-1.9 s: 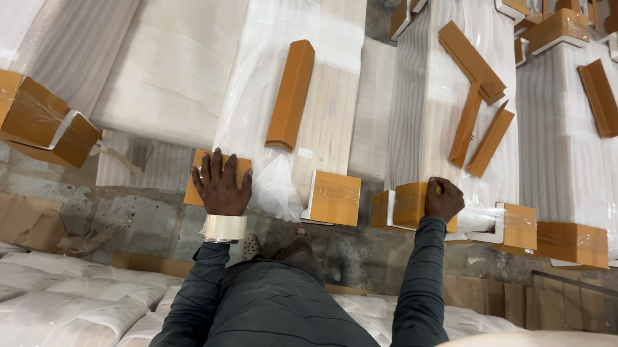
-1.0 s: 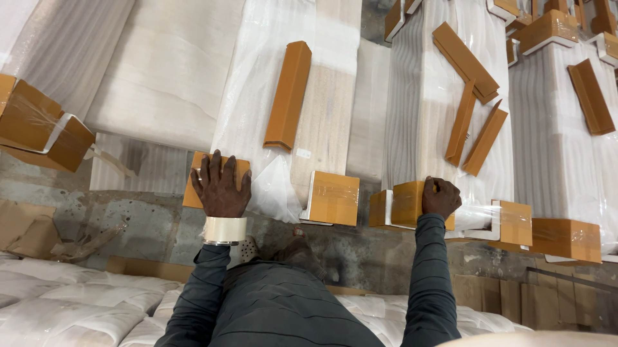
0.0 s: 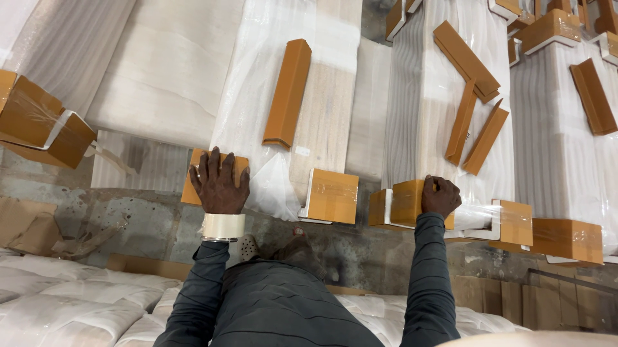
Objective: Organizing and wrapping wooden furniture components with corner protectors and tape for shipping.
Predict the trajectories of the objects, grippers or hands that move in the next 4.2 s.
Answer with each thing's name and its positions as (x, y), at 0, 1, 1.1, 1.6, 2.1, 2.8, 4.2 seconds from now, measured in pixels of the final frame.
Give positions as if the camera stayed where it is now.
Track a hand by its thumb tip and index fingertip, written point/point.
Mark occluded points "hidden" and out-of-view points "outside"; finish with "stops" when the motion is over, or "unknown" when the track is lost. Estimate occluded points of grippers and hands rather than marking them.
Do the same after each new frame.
roll of cream-colored tape: (223, 226) (222, 225) (222, 225) (223, 226) (223, 226) (221, 225) (207, 263)
left hand: (246, 169)/(231, 157) (246, 170)/(231, 157) (246, 170)/(231, 157) (246, 170)/(231, 157) (245, 169)/(230, 156) (245, 170)/(229, 157) (269, 255)/(309, 148)

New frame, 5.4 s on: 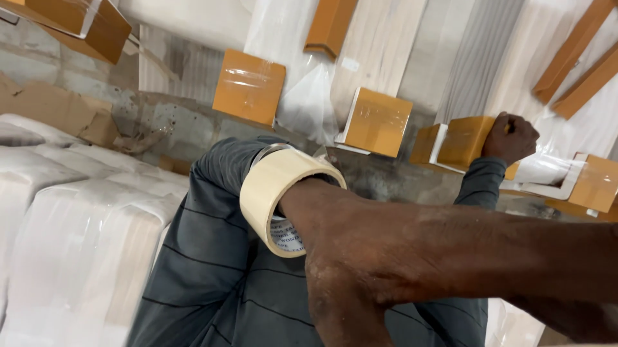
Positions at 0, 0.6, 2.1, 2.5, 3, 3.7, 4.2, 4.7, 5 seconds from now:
roll of cream-colored tape: (288, 200) (292, 200) (264, 185) (271, 194) (290, 204) (293, 203) (302, 197) (294, 186) (260, 180)
left hand: (202, 142)/(254, 98) (181, 196)/(237, 158) (358, 136)/(344, 146) (381, 233)/(389, 233) (375, 301)/(425, 298) outside/(407, 323) (336, 328)/(415, 324) (386, 182)/(388, 183) (321, 110)/(324, 98)

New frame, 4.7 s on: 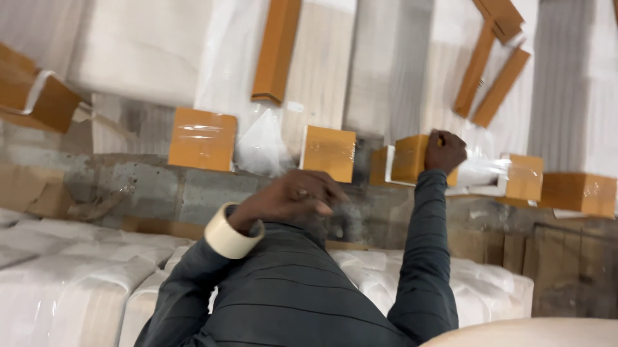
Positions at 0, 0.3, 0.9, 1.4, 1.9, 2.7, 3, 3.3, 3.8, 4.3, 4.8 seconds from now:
roll of cream-colored tape: (233, 232) (205, 230) (203, 205) stops
left hand: (323, 213)/(326, 212) (260, 151)/(261, 140) (228, 116)/(228, 128) (236, 121)/(229, 130) (236, 121)/(229, 131) (237, 122)/(229, 135) (238, 124)/(229, 137) (240, 125)/(229, 137) (238, 121)/(228, 135) (240, 126)/(229, 138) (237, 126)/(229, 129)

